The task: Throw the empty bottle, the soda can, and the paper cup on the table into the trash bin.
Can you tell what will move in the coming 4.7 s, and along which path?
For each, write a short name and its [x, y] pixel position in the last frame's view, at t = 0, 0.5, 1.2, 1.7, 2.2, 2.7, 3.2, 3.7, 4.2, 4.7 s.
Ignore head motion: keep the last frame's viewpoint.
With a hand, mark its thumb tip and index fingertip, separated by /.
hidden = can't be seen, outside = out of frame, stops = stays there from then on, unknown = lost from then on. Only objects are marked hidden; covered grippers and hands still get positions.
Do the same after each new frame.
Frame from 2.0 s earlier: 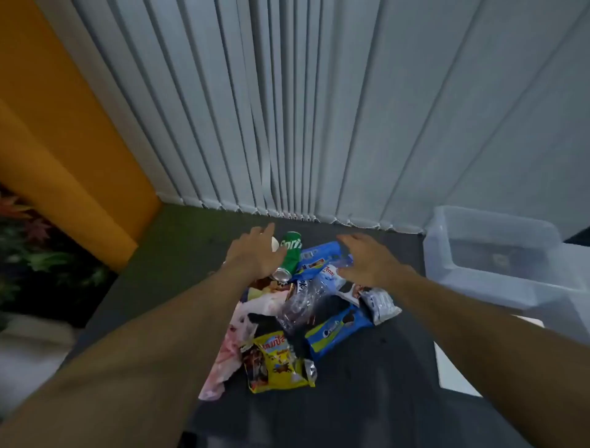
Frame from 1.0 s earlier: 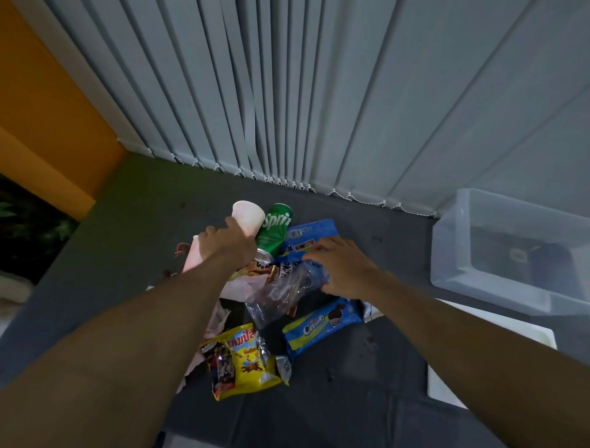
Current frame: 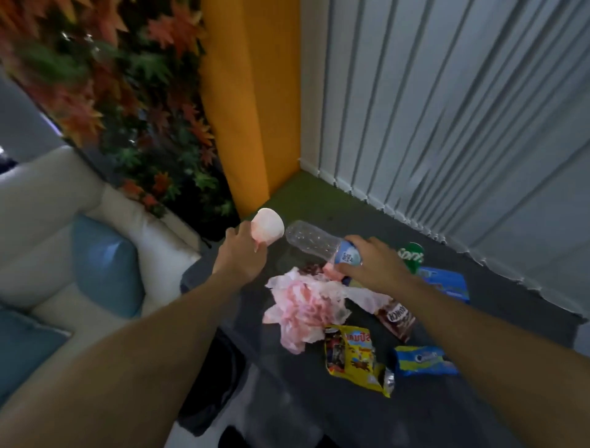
white paper cup: [265, 227] [149, 276] [161, 354] [191, 379] [203, 385] stops
clear plastic bottle: [323, 244] [201, 264] [191, 345] [216, 370] [216, 386] stops
left hand: [264, 242]/[249, 226] [138, 292]/[122, 288] [145, 364]/[133, 362] [175, 381]/[165, 382] [173, 371]/[164, 363] [149, 341]/[139, 328] [114, 291]/[103, 275] [175, 242]/[168, 220] [289, 234]/[283, 210] [348, 256]/[339, 232]
right hand: [334, 266]/[345, 240] [205, 283]/[215, 253] [184, 355]/[192, 330] [204, 378]/[210, 355] [196, 370]/[206, 347] [161, 340]/[173, 319] [132, 290]/[149, 267] [201, 248]/[221, 226] [322, 251]/[340, 230] [383, 277]/[399, 252]

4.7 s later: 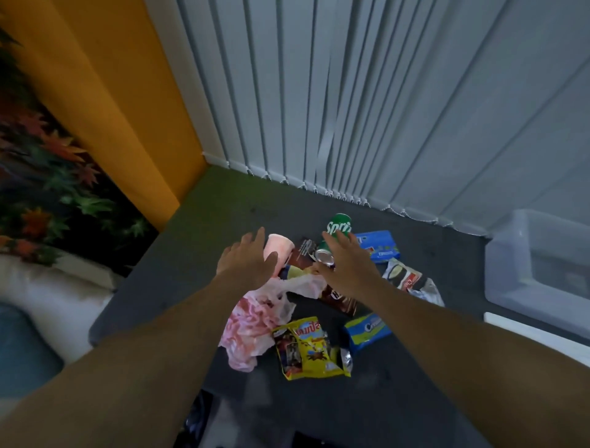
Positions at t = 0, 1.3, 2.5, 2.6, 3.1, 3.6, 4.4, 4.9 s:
pink paper cup: [277, 251] [209, 248] [92, 400] [94, 401] [108, 421] [137, 426] [171, 433] [171, 433]
green Sprite can: [335, 234] [268, 229] [116, 334] [114, 343] [133, 376] [166, 392] [164, 416] [164, 416]
left hand: [276, 251]/[261, 227] [204, 267]/[184, 239] [53, 439]/[34, 436] [55, 440]/[33, 436] outside outside [95, 444]/[80, 434] [9, 434]/outside
right hand: [317, 261]/[326, 230] [266, 256]/[255, 233] [88, 381]/[88, 375] [85, 386]/[84, 382] [118, 419]/[94, 414] [147, 425]/[131, 420] [119, 435]/[121, 407] [22, 440]/[41, 392]

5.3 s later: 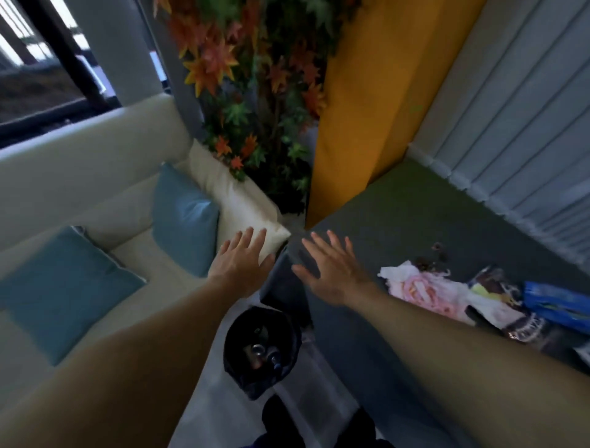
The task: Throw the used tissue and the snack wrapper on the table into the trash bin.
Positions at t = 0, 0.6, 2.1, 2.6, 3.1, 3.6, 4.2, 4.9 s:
crumpled pink tissue: [431, 293] [431, 293] [439, 313] [435, 299] [419, 291] [419, 308] [441, 293] [441, 303]
yellow snack wrapper: [485, 372] [485, 372] [485, 372] [483, 356] [479, 329] [474, 338] [501, 317] [501, 332]
left hand: [272, 252]/[263, 224] [426, 255]/[418, 222] [442, 326]/[452, 292] [437, 306]/[441, 280] [430, 304]/[427, 275] [428, 319]/[427, 295] [478, 284]/[449, 271] [445, 307]/[446, 292]
right hand: [294, 264]/[304, 236] [461, 273]/[472, 247] [484, 358]/[494, 314] [485, 353]/[485, 330] [487, 326]/[485, 298] [477, 333]/[477, 304] [505, 311]/[508, 282] [506, 325]/[505, 298]

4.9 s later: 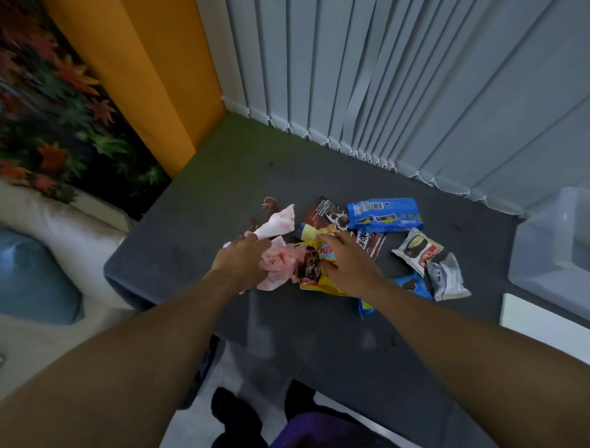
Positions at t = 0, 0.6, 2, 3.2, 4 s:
crumpled pink tissue: [277, 259] [259, 227] [260, 254] [238, 261] [261, 237]
yellow snack wrapper: [319, 268] [312, 240] [303, 254] [278, 256] [302, 246]
left hand: [266, 266]/[269, 249] [245, 238]/[241, 221] [261, 266]/[250, 237] [231, 273]/[222, 253] [253, 246]/[251, 216]
right hand: [321, 259]/[319, 233] [317, 232]/[314, 204] [304, 246]/[301, 219] [276, 253]/[272, 225] [297, 242]/[299, 217]

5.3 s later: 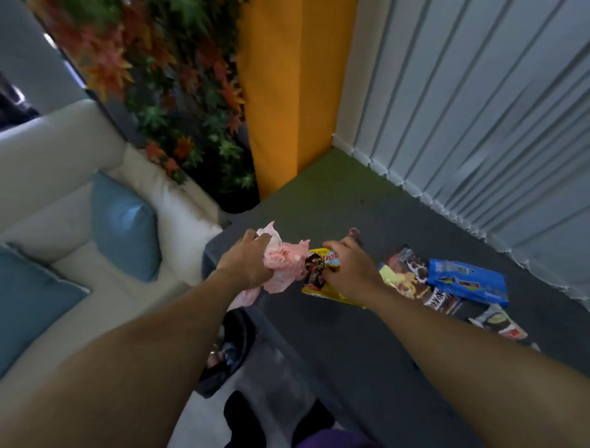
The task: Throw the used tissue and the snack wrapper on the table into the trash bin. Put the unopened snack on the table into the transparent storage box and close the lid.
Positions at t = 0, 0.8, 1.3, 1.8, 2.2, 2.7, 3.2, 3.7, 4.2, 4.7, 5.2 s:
crumpled pink tissue: [281, 260] [180, 302] [192, 329] [216, 340] [216, 344] [209, 353] [209, 353] [209, 353] [209, 353] [209, 353] hidden
yellow snack wrapper: [324, 274] [229, 304] [234, 331] [251, 349] [247, 354] [226, 338] [226, 338] [226, 338] [226, 338] [226, 338] hidden
left hand: [273, 271]/[270, 241] [157, 314]/[147, 294] [172, 328]/[164, 317] [202, 338]/[194, 328] [200, 343]/[194, 322] [189, 337]/[184, 321] [170, 311]/[163, 292] [154, 258]/[148, 233] [252, 234]/[248, 204] [369, 253]/[369, 221] [450, 275]/[451, 245]
right hand: [324, 270]/[323, 245] [200, 294]/[200, 273] [206, 318]/[208, 301] [225, 334]/[228, 320] [223, 338]/[225, 324] [208, 336]/[219, 315] [181, 313]/[194, 289] [169, 266]/[186, 240] [269, 248]/[291, 223] [395, 273]/[419, 253] [472, 305]/[498, 286]

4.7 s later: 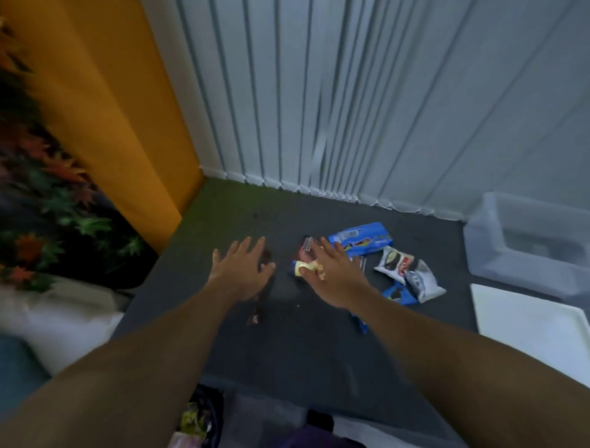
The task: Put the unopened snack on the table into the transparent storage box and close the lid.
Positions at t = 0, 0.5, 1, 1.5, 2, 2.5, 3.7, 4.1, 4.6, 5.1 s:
blue Oreo pack: [360, 239] [360, 239] [360, 239] [367, 243] [376, 230] [415, 218] [420, 221] [433, 212] [489, 191] [517, 218]
blue and green Oreo pack: [392, 298] [392, 298] [392, 298] [381, 298] [402, 269] [493, 237] [507, 232] [515, 230] [564, 235] [564, 235]
left hand: [274, 261]/[262, 233] [343, 245]/[334, 220] [371, 246]/[367, 221] [368, 252]/[370, 222] [379, 238]/[380, 211] [427, 228]/[422, 199] [447, 225]/[429, 200] [461, 215]/[443, 188] [528, 199]/[508, 169] [561, 228]/[539, 197]
right hand: [302, 267]/[313, 239] [368, 259]/[378, 234] [382, 303]/[384, 280] [381, 313]/[378, 290] [398, 285]/[407, 268] [469, 253]/[480, 242] [477, 252]/[483, 234] [479, 248]/[491, 231] [589, 235]/outside outside

